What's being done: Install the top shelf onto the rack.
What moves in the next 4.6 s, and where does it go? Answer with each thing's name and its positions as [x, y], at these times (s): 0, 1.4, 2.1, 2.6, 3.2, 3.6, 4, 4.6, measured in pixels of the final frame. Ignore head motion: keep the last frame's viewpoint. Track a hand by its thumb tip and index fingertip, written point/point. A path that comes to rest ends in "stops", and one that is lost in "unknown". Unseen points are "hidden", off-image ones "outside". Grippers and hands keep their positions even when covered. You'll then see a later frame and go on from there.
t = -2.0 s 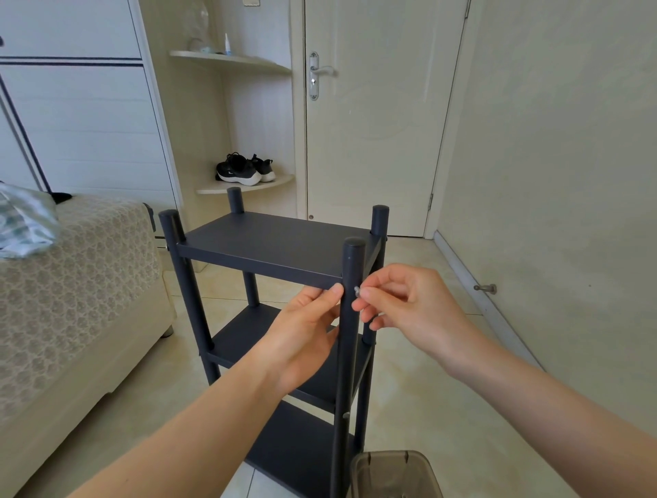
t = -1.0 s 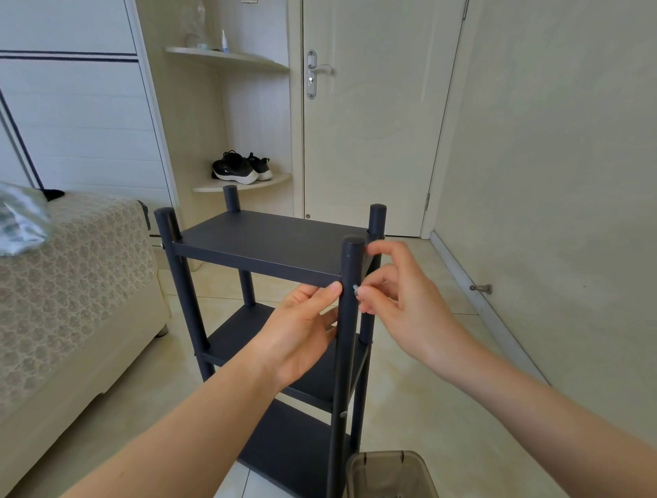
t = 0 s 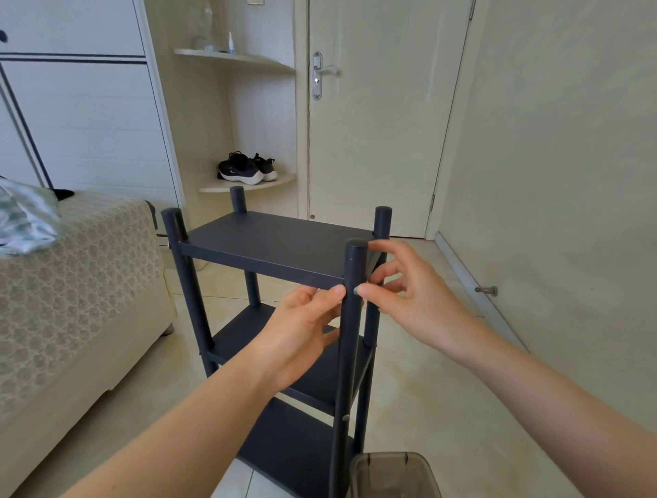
black three-tier shelf rack: [287, 339] [300, 350] [322, 356] [326, 354] [333, 351] [339, 348] [328, 349] [283, 345]
translucent brown plastic bin: [394, 478] [394, 478] [394, 478] [394, 478] [440, 497] [430, 493] stops
left hand: [347, 288]/[353, 295] [361, 283]/[356, 272] [366, 281]/[353, 286] [360, 279]/[344, 273] [360, 276]/[343, 270] [367, 280]/[355, 274] [370, 280]/[367, 275] [357, 273]/[358, 256]
right hand: [355, 282]/[364, 239] [383, 317]/[374, 322] [390, 490]/outside outside/[393, 495] [419, 482]/[411, 474] [417, 470]/[421, 476] [385, 366]/[386, 373] [346, 329]/[332, 336]

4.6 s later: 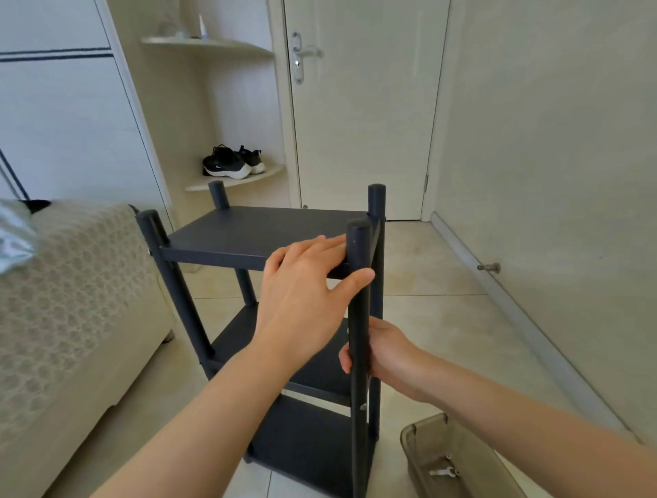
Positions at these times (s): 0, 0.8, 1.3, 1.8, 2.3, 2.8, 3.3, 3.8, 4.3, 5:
black three-tier shelf rack: [293, 349] [205, 338] [189, 391] [248, 414] [265, 422] [265, 423] [269, 419] [283, 421] [292, 420] [291, 418]
silver bolt: hidden hidden [203, 278] [216, 367] [226, 407] [226, 413] [221, 412] [290, 444] [427, 459] [368, 489]
translucent brown plastic bin: [457, 462] [457, 462] [457, 462] [457, 462] [457, 462] [457, 462] [457, 462] [457, 462] [466, 486] outside
left hand: [369, 265]/[366, 246] [189, 205]/[200, 212] [88, 280]/[86, 280] [120, 445]/[132, 431] outside/[153, 497] outside/[122, 447] outside/[152, 451] [148, 493]/[156, 446] stops
right hand: [357, 324]/[343, 333] [265, 260]/[256, 269] [202, 279]/[200, 289] [215, 374]/[220, 377] [227, 414]/[234, 414] [227, 416]/[233, 422] [226, 411]/[227, 414] [296, 450]/[292, 448] [430, 460]/[435, 483] outside

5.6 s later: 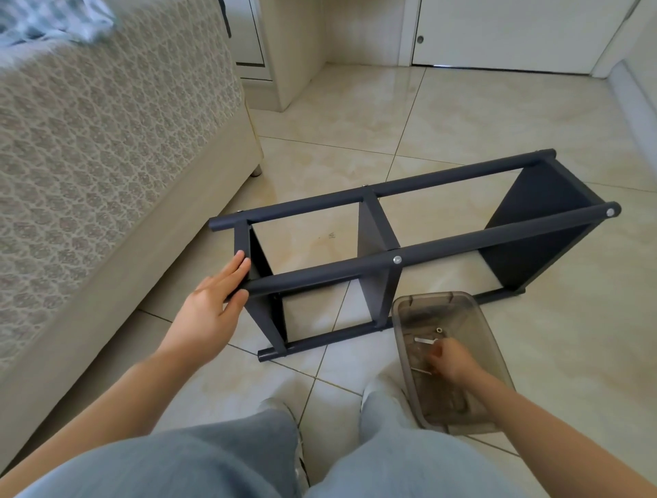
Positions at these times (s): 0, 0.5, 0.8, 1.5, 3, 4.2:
black three-tier shelf rack: [380, 262] [379, 260] [379, 259] [374, 258] [351, 241] [348, 236]
silver bolt: [421, 372] hidden hidden hidden [274, 297] hidden
left hand: [239, 288]/[245, 255] [238, 290]/[246, 257] [239, 290]/[247, 257] [242, 286]/[249, 253] [245, 310]/[248, 282] [244, 308]/[249, 284]
right hand: [430, 357]/[429, 362] [439, 336]/[438, 329] [436, 348]/[431, 325] [410, 302]/[403, 297] [248, 304]/[245, 299] [248, 304]/[243, 307]

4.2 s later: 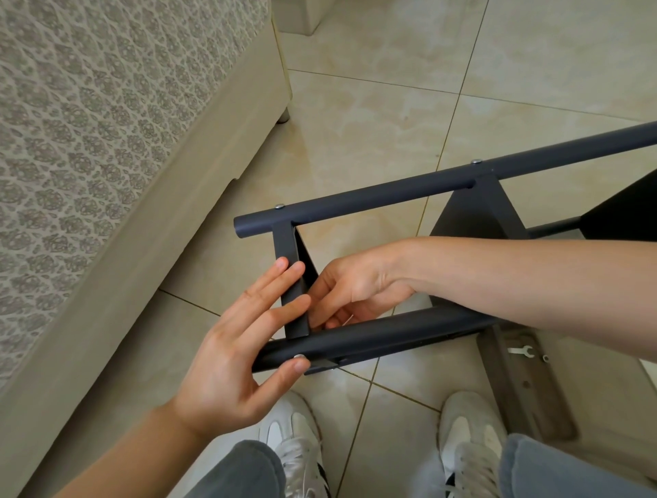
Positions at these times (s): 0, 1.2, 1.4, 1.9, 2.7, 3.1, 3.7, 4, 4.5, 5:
black three-tier shelf rack: [474, 234] [472, 238] [472, 236] [473, 238] [473, 238] [474, 239] [471, 228] [465, 224] stops

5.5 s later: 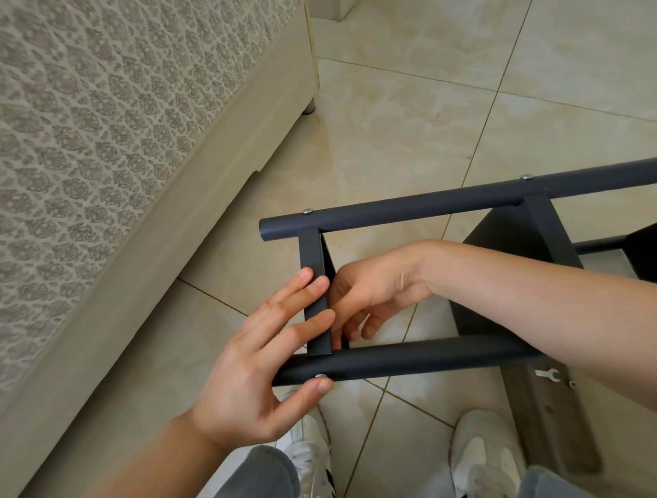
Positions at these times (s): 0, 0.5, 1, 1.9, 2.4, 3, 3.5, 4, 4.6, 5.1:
black three-tier shelf rack: [513, 249] [511, 246] [512, 245] [511, 246] [511, 241] [533, 284] [548, 295] [566, 251] [459, 82] outside
left hand: [335, 359]/[334, 306] [334, 359]/[331, 307] [336, 358]/[332, 306] [336, 356]/[332, 305] [336, 353]/[336, 300] [331, 343]/[286, 269] [320, 331]/[309, 278] [278, 86]/[274, 99] unknown
right hand: [325, 334]/[330, 345] [327, 340]/[330, 350] [327, 339]/[334, 349] [327, 339]/[330, 351] [330, 333]/[329, 345] [384, 329]/[371, 312] [450, 328]/[415, 298] [474, 182]/[450, 170] outside outside

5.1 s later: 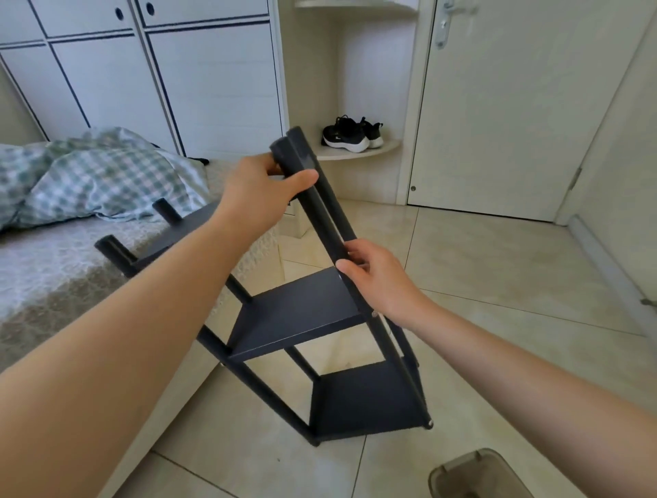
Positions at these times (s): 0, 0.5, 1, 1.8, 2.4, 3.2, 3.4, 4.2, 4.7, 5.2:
black three-tier shelf rack: [303, 308] [318, 340] [338, 393] [333, 372] [364, 364] [366, 381] [368, 377] [384, 353] [385, 348] [393, 357]
silver bolt: hidden hidden hidden [425, 301] [444, 332] hidden hidden [477, 273] hidden hidden
left hand: [314, 166]/[308, 165] [342, 223]/[325, 192] [351, 306]/[345, 264] [346, 353]/[313, 257] [300, 318]/[290, 290] [260, 293]/[264, 282] [282, 326]/[270, 284] [341, 360]/[340, 344] [293, 302]/[289, 291] [289, 286]/[282, 275]
right hand: [338, 257]/[336, 244] [334, 325]/[344, 306] [428, 311]/[434, 308] [401, 288]/[404, 272] [403, 322]/[421, 307] [359, 377]/[354, 349] [402, 337]/[396, 320] [469, 274]/[467, 265] [483, 309]/[491, 302] [491, 357]/[496, 341]

